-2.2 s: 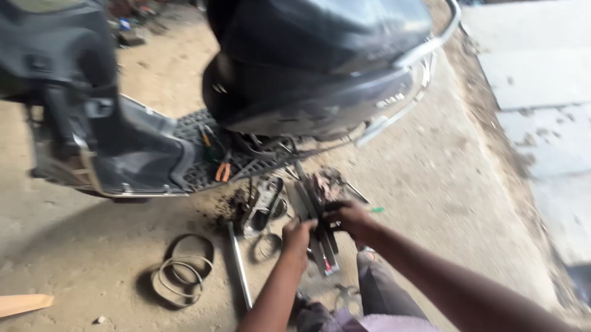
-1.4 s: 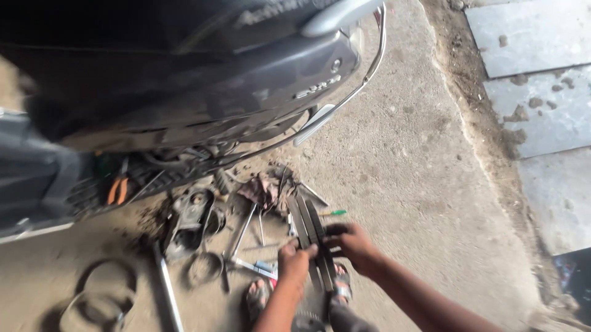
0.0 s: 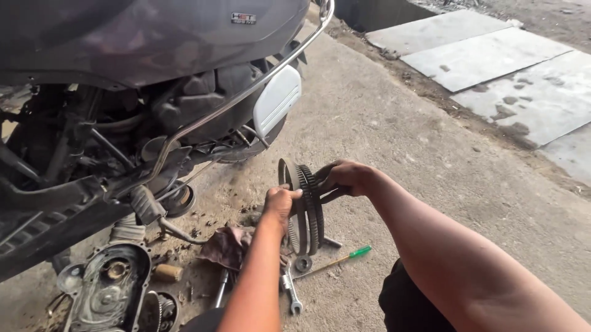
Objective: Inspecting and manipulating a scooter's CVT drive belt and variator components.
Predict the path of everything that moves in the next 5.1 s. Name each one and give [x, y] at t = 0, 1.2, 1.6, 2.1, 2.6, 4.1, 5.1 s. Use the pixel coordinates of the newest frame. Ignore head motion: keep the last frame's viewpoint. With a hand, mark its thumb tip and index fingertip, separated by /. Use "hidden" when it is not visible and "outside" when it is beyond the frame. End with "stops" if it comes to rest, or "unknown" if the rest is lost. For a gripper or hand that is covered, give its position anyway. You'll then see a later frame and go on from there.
dusty grey drive belt: [292, 206] [284, 203] [282, 197] [285, 195] [190, 306] hidden hidden
toothed rubber drive belt: [305, 209] [328, 209] [324, 208] [331, 206] [328, 206] [299, 198] [308, 209]
dark rubber drive belt: [314, 207] [341, 209] [339, 207] [346, 206] [342, 206] [321, 207] [323, 211]
left hand: [299, 190]/[293, 183] [288, 188]/[295, 184] [265, 177]/[279, 179] [272, 175]/[286, 176] [190, 295]/[178, 285] [307, 192]/[305, 181] [306, 187]/[304, 177]
right hand: [321, 186]/[311, 181] [324, 186]/[326, 183] [328, 182]/[328, 180] [331, 181]/[332, 180] [327, 181]/[327, 179] [321, 194]/[312, 184] [322, 192]/[315, 183]

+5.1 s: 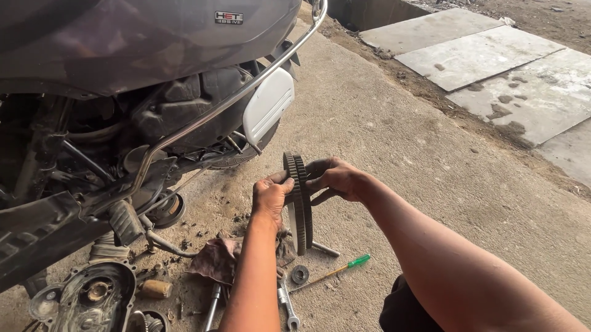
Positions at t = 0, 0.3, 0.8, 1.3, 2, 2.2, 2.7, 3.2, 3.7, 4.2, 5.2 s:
toothed rubber drive belt: [295, 202] [297, 213] [273, 192] [301, 192] [314, 190] [287, 165] [306, 188] [309, 193] [305, 184] [271, 180] [285, 171]
dark rubber drive belt: [305, 202] [311, 212] [288, 253] stops
left hand: [292, 181]/[291, 171] [292, 182]/[292, 175] [264, 173]/[265, 169] [272, 176]/[279, 170] [295, 179]/[296, 178] [235, 178]/[238, 173] [267, 187]/[263, 188] [293, 189]/[292, 183] [269, 174]/[298, 178] [241, 166]/[269, 158] [284, 173]/[281, 176]
right hand: [307, 185]/[301, 176] [308, 182]/[302, 177] [308, 197]/[311, 194] [328, 168]/[312, 169] [316, 173]/[313, 167] [342, 150]/[335, 141] [332, 174]/[331, 169] [303, 182]/[309, 181] [276, 175]/[283, 170] [274, 201]/[279, 167] [301, 187]/[308, 185]

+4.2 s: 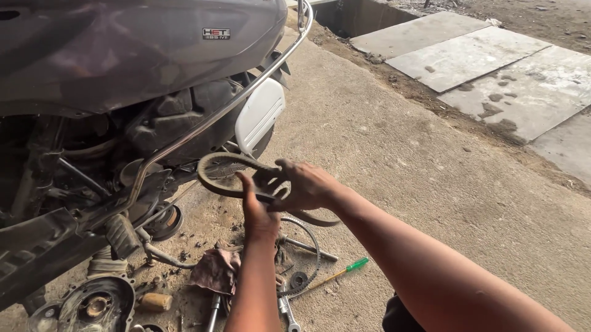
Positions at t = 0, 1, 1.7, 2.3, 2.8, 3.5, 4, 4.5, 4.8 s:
toothed rubber drive belt: [266, 187] [280, 177] [275, 184] [289, 182] [319, 207] [283, 109] [282, 123] [287, 121] [292, 145]
left hand: [235, 175]/[263, 166] [278, 179]/[276, 182] [276, 183]/[272, 185] [286, 182]/[273, 181] [281, 209]/[280, 213] [258, 143]/[263, 145] [224, 206]/[217, 206] [218, 206]/[210, 208] [220, 207]/[212, 205]
right hand: [269, 208]/[273, 173] [296, 192]/[303, 190] [303, 218]/[310, 201] [311, 208]/[319, 199] [342, 214]/[361, 216] [296, 132]/[308, 113] [309, 167]/[322, 146] [314, 153]/[324, 139] [309, 181]/[321, 167]

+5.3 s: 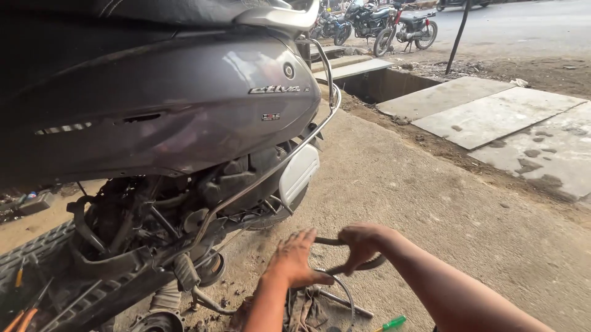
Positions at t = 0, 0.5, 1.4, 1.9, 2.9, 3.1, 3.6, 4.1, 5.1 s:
toothed rubber drive belt: [337, 255] [284, 243] [297, 191] [307, 179] [305, 197] [298, 209] [305, 214] [309, 229] [327, 262]
left hand: [335, 286]/[312, 226] [304, 230]/[284, 241] [263, 219]/[265, 228] [248, 221]/[251, 228] [248, 220]/[250, 225] [264, 206]/[289, 220] [270, 221]/[280, 221] [295, 224]/[296, 227] [297, 233]/[286, 244]
right hand: [348, 280]/[353, 254] [314, 238]/[330, 183] [327, 225]/[336, 199] [319, 212]/[332, 185] [324, 238]/[335, 206] [314, 252]/[326, 220] [347, 204]/[340, 210] [333, 220]/[328, 222] [321, 244]/[323, 236]

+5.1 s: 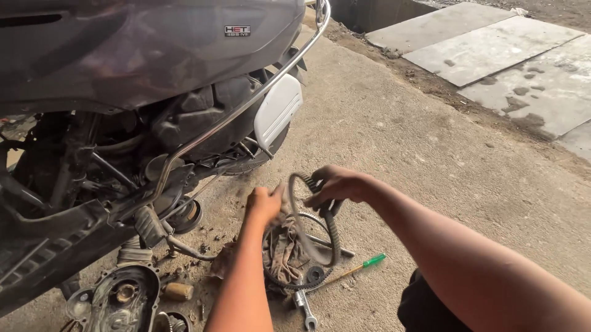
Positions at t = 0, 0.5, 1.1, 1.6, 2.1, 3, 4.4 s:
toothed rubber drive belt: [314, 219] [301, 211] [304, 190] [316, 198] [294, 198] [271, 200] [282, 190]
dirty maroon rag: [223, 261] [223, 261] [223, 261] [223, 261] [223, 261] [277, 280] [458, 57]
left hand: [282, 190]/[270, 200] [296, 179]/[298, 184] [302, 188]/[302, 185] [307, 188]/[309, 187] [284, 178]/[287, 178] [274, 169]/[276, 176] [259, 142]/[274, 152]
right hand: [308, 201]/[310, 193] [310, 209]/[301, 194] [320, 187]/[308, 177] [314, 167]/[312, 170] [314, 192]/[313, 195] [275, 282]/[270, 267] [367, 178]/[363, 182]

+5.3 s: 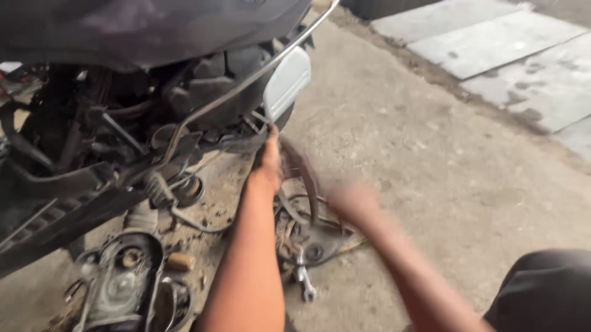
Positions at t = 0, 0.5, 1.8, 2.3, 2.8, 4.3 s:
toothed rubber drive belt: [295, 182] [288, 173] [297, 180] [326, 202] [278, 171] [316, 183]
dirty maroon rag: [323, 198] [321, 312] [276, 247] [294, 222] [315, 210] [301, 232]
left hand: [272, 124]/[291, 144] [269, 135]/[275, 143] [269, 118]/[281, 130] [313, 167]/[308, 169] [265, 134]/[270, 149] [285, 117]/[303, 139]
right hand: [320, 243]/[330, 240] [314, 297]/[324, 304] [252, 260]/[253, 219] [302, 220]/[293, 199] [328, 203]/[319, 211] [290, 230]/[290, 232]

